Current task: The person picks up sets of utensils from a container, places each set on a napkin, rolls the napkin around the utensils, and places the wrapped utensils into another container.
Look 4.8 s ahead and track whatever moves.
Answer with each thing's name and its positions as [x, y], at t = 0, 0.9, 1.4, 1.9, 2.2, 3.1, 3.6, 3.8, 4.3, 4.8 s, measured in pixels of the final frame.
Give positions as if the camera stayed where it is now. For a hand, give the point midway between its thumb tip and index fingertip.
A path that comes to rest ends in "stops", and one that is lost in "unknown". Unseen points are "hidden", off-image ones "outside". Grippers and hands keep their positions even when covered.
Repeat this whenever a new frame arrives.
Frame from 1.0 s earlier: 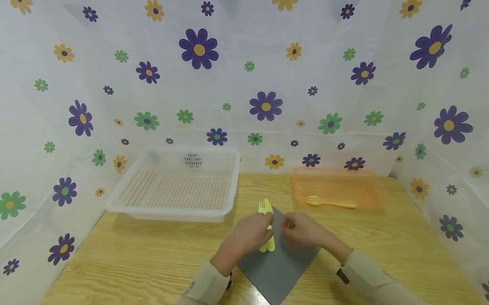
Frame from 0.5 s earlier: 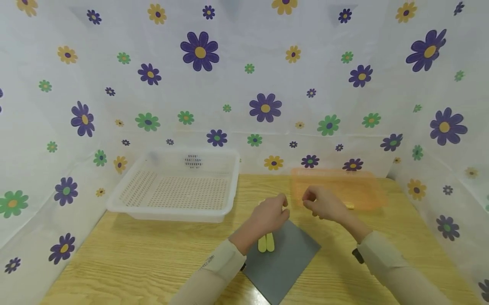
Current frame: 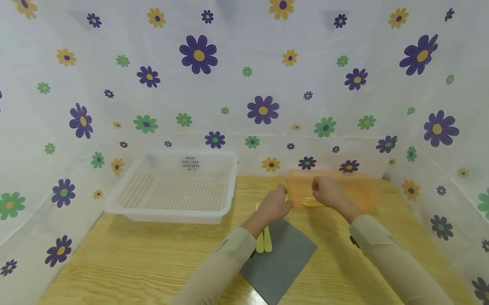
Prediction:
yellow plastic spoon: [322, 203] [322, 203] [323, 198] [323, 193] [323, 191] [318, 181] [317, 173] [318, 168] [316, 162] [311, 158]
right hand: [302, 188] [313, 193] unknown

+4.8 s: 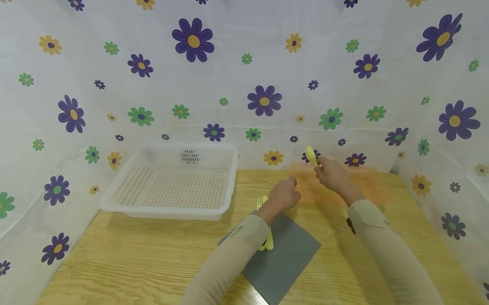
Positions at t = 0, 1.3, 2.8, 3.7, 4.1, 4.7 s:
yellow plastic spoon: [317, 167] [288, 182] [281, 214] [278, 217] stops
left hand: [286, 186] [277, 189] [246, 206] [242, 219] stops
right hand: [303, 168] [277, 183] [271, 206] [266, 212] [266, 214] [266, 217]

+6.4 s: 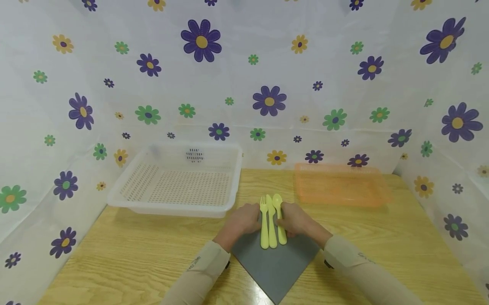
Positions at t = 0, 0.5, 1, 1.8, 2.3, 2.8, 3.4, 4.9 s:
left hand: [249, 217] [251, 215] [251, 216] [247, 224] [248, 246] [246, 253] [247, 258] [247, 250]
right hand: [268, 214] [269, 213] [268, 216] [275, 218] [277, 245] [282, 257] stops

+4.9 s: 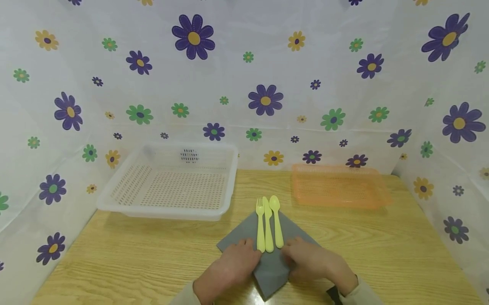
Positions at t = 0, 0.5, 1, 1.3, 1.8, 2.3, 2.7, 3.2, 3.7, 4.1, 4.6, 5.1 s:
gray napkin: [270, 256] [271, 253] [271, 252] [271, 248] [270, 243] stops
left hand: [242, 254] [248, 256] [244, 257] [243, 254] [242, 248] [241, 245] [240, 241] [238, 239] [237, 236] [241, 237] [242, 239] [245, 239]
right hand: [280, 264] [276, 259] [280, 254] [281, 250] [284, 249] [285, 249] [284, 246] [283, 245] [282, 245] [278, 239] [278, 245] [277, 244]

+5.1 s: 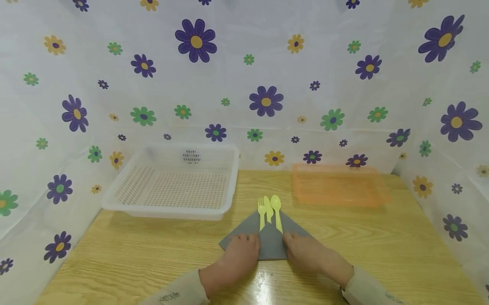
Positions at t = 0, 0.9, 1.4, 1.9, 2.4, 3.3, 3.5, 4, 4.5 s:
gray napkin: [271, 241] [271, 241] [272, 241] [272, 241] [273, 241] [287, 242] stops
left hand: [247, 237] [247, 236] [243, 244] [242, 241] [246, 235] [270, 237] stops
right hand: [278, 242] [287, 249] [288, 246] [296, 246] [297, 243] [300, 239] [300, 238] [295, 227] [294, 236]

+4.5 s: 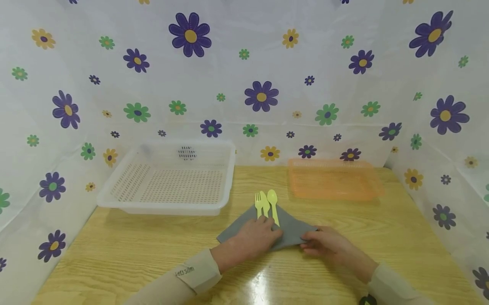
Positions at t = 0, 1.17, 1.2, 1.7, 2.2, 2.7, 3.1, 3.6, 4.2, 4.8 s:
gray napkin: [285, 235] [282, 232] [282, 232] [282, 233] [273, 241] [268, 242] [266, 238] [268, 229] [265, 231] [264, 231]
left hand: [265, 230] [262, 227] [262, 228] [262, 227] [262, 226] [258, 225] [255, 223] [254, 228] [247, 234] [244, 233]
right hand: [290, 229] [275, 231] [275, 231] [282, 231] [268, 221] [264, 220] [260, 224] [259, 231] [263, 236] [264, 240]

